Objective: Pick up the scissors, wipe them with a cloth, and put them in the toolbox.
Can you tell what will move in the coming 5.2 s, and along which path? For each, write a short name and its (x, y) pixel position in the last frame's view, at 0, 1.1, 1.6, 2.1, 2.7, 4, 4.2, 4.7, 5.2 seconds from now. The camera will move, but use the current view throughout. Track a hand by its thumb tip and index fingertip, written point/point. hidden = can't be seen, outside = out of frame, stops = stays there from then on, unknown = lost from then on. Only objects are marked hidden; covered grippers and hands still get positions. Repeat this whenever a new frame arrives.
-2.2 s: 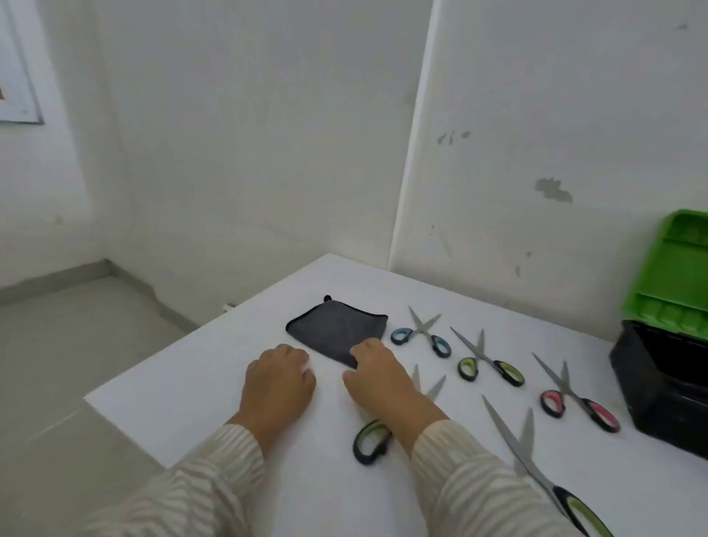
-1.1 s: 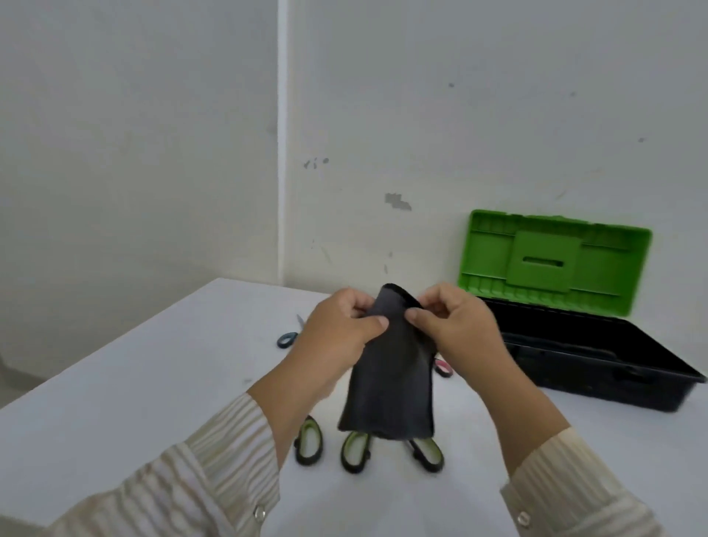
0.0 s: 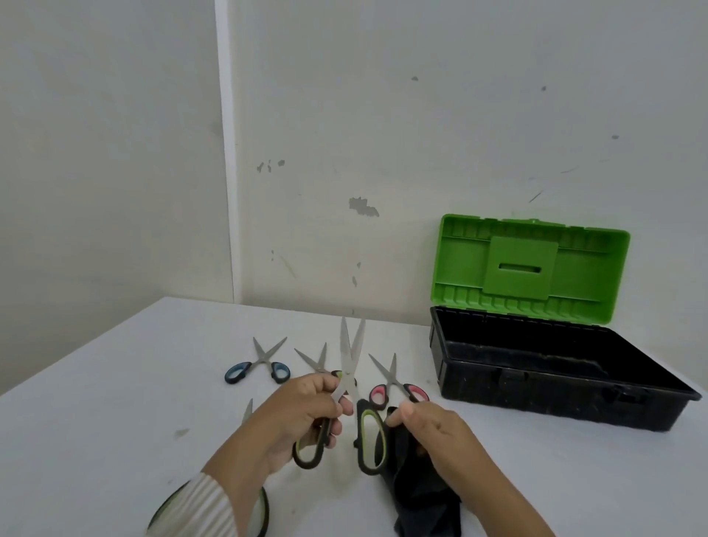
dark gray cloth: (420, 487) (421, 492) (415, 492) (435, 448) (416, 465) (410, 474) (415, 475) (414, 479) (405, 476)
large black and green scissors: (348, 382) (387, 439) (385, 441) (390, 454) (374, 426) (378, 429) (390, 436) (388, 433) (376, 426)
left hand: (336, 409)/(348, 398) (382, 432)/(374, 457) (383, 432)/(370, 459) (380, 442)/(369, 464) (370, 416)/(354, 445) (389, 432)/(380, 441) (391, 428)/(374, 443) (386, 430)/(389, 443) (381, 416)/(391, 425)
right hand: (394, 398)/(387, 430) (386, 414)/(380, 414) (391, 414)/(380, 410) (453, 383)/(445, 369) (398, 427)/(397, 436) (388, 430)/(373, 413) (394, 410)/(381, 403) (403, 402)/(391, 395) (394, 413)/(386, 406)

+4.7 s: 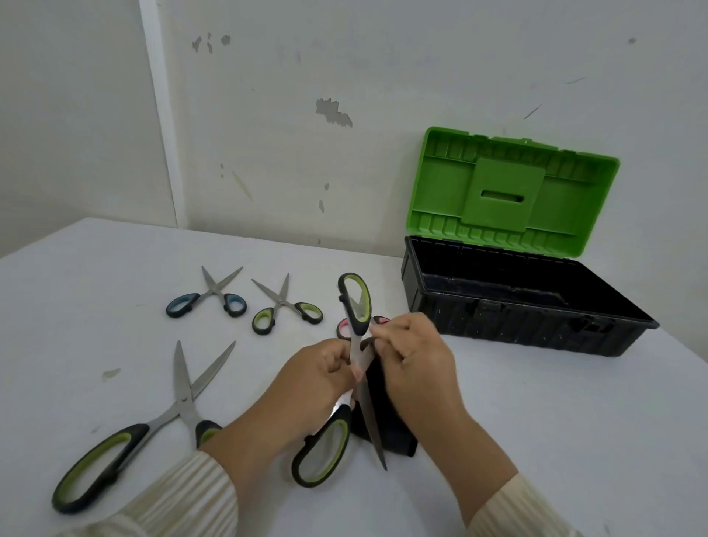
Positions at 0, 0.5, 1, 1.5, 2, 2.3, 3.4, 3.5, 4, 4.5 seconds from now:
dark gray cloth: (385, 412) (377, 411) (375, 417) (398, 398) (396, 410) (391, 412) (376, 415) (361, 411) (370, 417) (366, 416)
large black and green scissors: (357, 365) (345, 359) (352, 365) (360, 326) (328, 326) (321, 331) (356, 369) (344, 365) (347, 372) (348, 370)
left hand: (357, 364)/(360, 378) (351, 350)/(363, 359) (363, 357)/(368, 366) (328, 337)/(351, 318) (325, 330)/(289, 313) (325, 331)/(330, 355) (356, 373)/(344, 404) (355, 374)/(340, 408) (354, 379)/(349, 404) (355, 374)/(344, 406)
right hand: (377, 334)/(363, 328) (367, 346)/(359, 339) (361, 351)/(352, 345) (422, 303)/(400, 341) (402, 347)/(390, 363) (398, 353)/(386, 371) (372, 341)/(359, 331) (358, 357)/(345, 352) (365, 357)/(355, 353) (354, 360)/(343, 352)

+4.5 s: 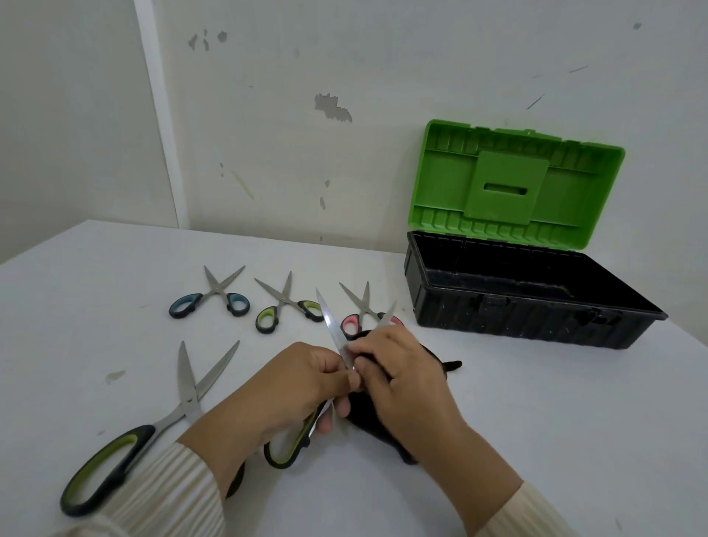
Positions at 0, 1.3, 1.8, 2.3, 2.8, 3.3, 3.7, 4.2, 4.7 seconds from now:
dark gray cloth: (372, 414) (398, 394) (385, 415) (389, 410) (384, 413) (387, 414) (389, 402) (381, 400) (392, 413)
large black and green scissors: (353, 368) (321, 337) (363, 366) (366, 369) (355, 367) (361, 362) (347, 342) (277, 295) (346, 301)
left hand: (360, 372)/(349, 404) (319, 333)/(325, 340) (350, 387)/(364, 382) (351, 384)/(362, 383) (344, 378)/(356, 375) (344, 376)/(359, 377) (336, 358)/(353, 358) (283, 310)/(285, 304) (276, 299)/(278, 295)
right hand: (358, 358)/(347, 349) (418, 348)/(402, 332) (372, 350)/(358, 343) (387, 337)/(376, 337) (363, 358)/(348, 355) (369, 345)/(356, 342) (377, 347)/(372, 340) (321, 367)/(329, 360) (374, 359)/(361, 356)

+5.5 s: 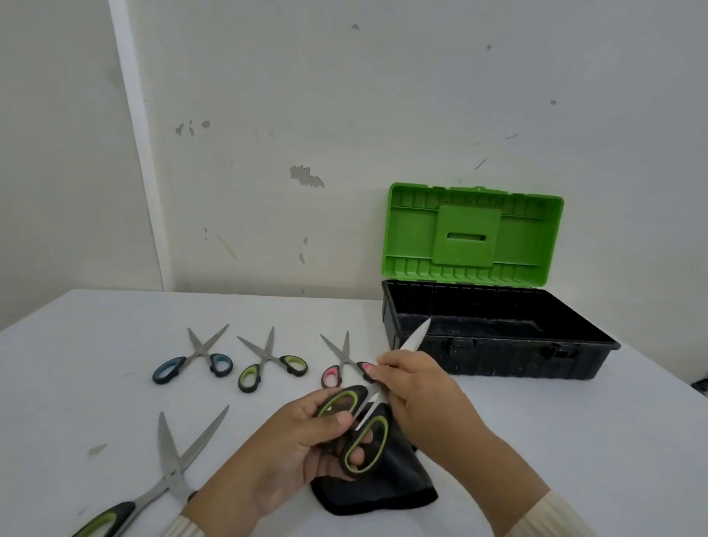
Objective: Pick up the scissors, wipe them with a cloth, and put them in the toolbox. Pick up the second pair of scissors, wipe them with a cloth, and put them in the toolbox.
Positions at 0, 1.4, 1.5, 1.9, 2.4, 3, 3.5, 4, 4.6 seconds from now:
dark gray cloth: (378, 472) (378, 472) (378, 472) (373, 425) (365, 448) (377, 442) (361, 454) (365, 457) (359, 457)
large black and green scissors: (376, 391) (422, 327) stops
large black and green scissors: (173, 477) (173, 477) (173, 477) (169, 479) (226, 427) (306, 393) (330, 420) stops
left hand: (358, 422)/(370, 403) (411, 404)/(405, 375) (386, 387)/(394, 370) (170, 481)/(163, 450) (203, 463)/(211, 445) (302, 400)/(306, 417) (323, 426)/(312, 450) (332, 423)/(325, 446) (330, 426)/(326, 448)
right hand: (387, 383)/(365, 360) (427, 300)/(417, 305) (411, 343)/(405, 349) (315, 483)/(336, 454) (345, 418)/(330, 401) (374, 402)/(362, 393) (335, 388)/(330, 383) (344, 387)/(336, 379) (338, 408)/(330, 403)

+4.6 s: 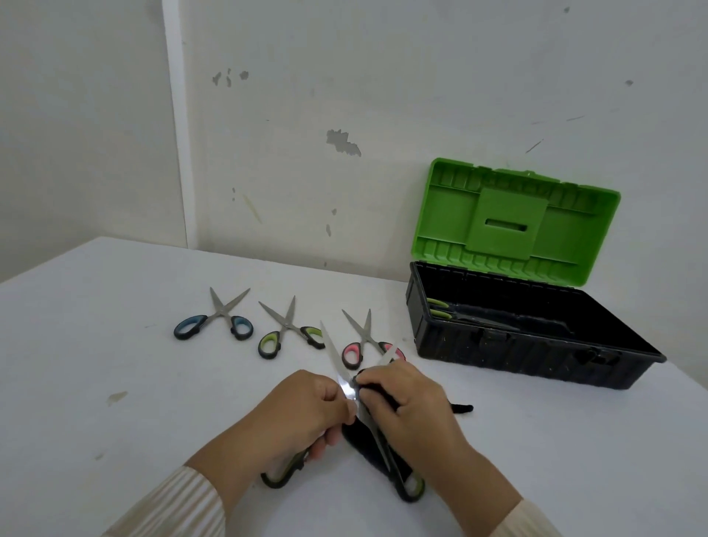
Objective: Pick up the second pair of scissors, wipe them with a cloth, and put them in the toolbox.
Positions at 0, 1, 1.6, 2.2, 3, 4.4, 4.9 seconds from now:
dark gray cloth: (374, 437) (384, 439) (396, 423) (381, 436) (403, 411) (391, 431) (383, 441)
large black and green scissors: (354, 395) (347, 359) (354, 387) (354, 392) (331, 352) (326, 361) (358, 398)
left hand: (353, 403)/(348, 426) (343, 360)/(363, 369) (348, 387)/(350, 408) (351, 387)/(352, 408) (323, 350)/(315, 373) (335, 369)/(335, 389) (360, 402)/(350, 428)
right hand: (364, 387)/(356, 380) (367, 374)/(372, 402) (390, 371)/(385, 352) (359, 376)/(349, 367) (439, 344)/(431, 329) (388, 363)/(388, 391) (373, 361)/(364, 355)

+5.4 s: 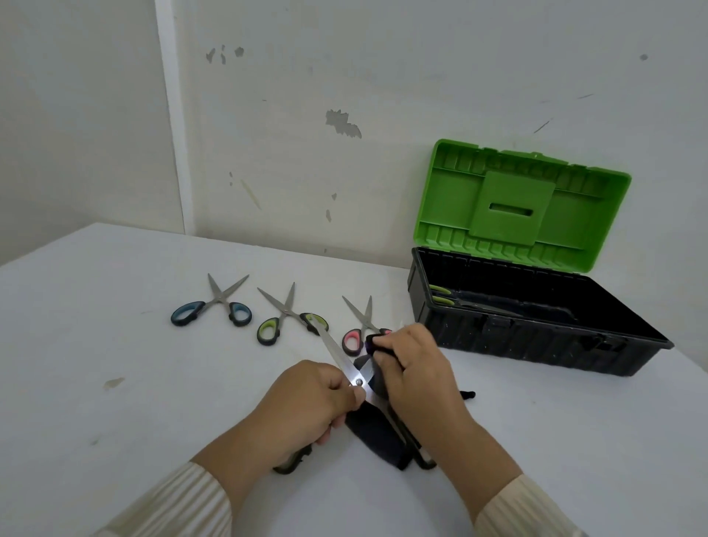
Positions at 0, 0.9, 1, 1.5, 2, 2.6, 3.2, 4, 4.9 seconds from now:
dark gray cloth: (383, 426) (377, 427) (382, 426) (388, 425) (385, 424) (389, 424) (391, 415) (379, 418) (394, 416)
large black and green scissors: (358, 382) (354, 386) (357, 384) (345, 360) (339, 343) (355, 383) (354, 381) (349, 377) (334, 344)
left hand: (360, 388)/(340, 417) (359, 391)/(338, 419) (360, 390)/(337, 419) (334, 357)/(340, 377) (341, 346)/(351, 357) (355, 374)/(358, 391) (353, 371)/(350, 389) (347, 367)/(345, 386) (332, 348)/(303, 349)
right hand: (377, 344)/(369, 334) (365, 368)/(356, 354) (376, 355)/(368, 342) (374, 373)/(376, 387) (365, 359)/(381, 389) (371, 364)/(353, 356) (383, 345)/(371, 336) (359, 362)/(347, 354) (398, 359)/(390, 376)

